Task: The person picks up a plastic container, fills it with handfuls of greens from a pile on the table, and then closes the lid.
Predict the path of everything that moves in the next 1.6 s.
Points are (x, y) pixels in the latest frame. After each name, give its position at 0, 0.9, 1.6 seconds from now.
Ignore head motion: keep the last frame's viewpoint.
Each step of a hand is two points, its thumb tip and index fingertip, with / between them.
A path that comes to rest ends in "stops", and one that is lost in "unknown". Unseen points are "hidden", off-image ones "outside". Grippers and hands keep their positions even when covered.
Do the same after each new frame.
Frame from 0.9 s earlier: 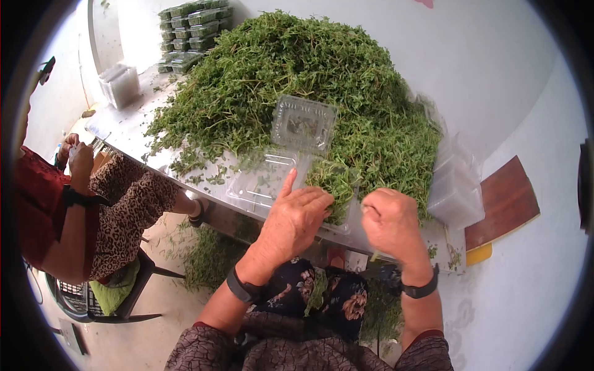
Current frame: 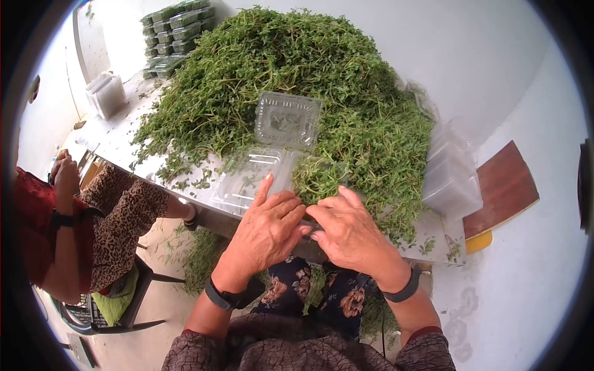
leafy green sprig: hidden (373, 173) (395, 162)
left hand: (304, 229)/(304, 209) (293, 230)/(297, 213) (274, 227)/(285, 216)
right hand: (317, 232)/(313, 207) (370, 180)/(379, 178) (412, 165)/(406, 161)

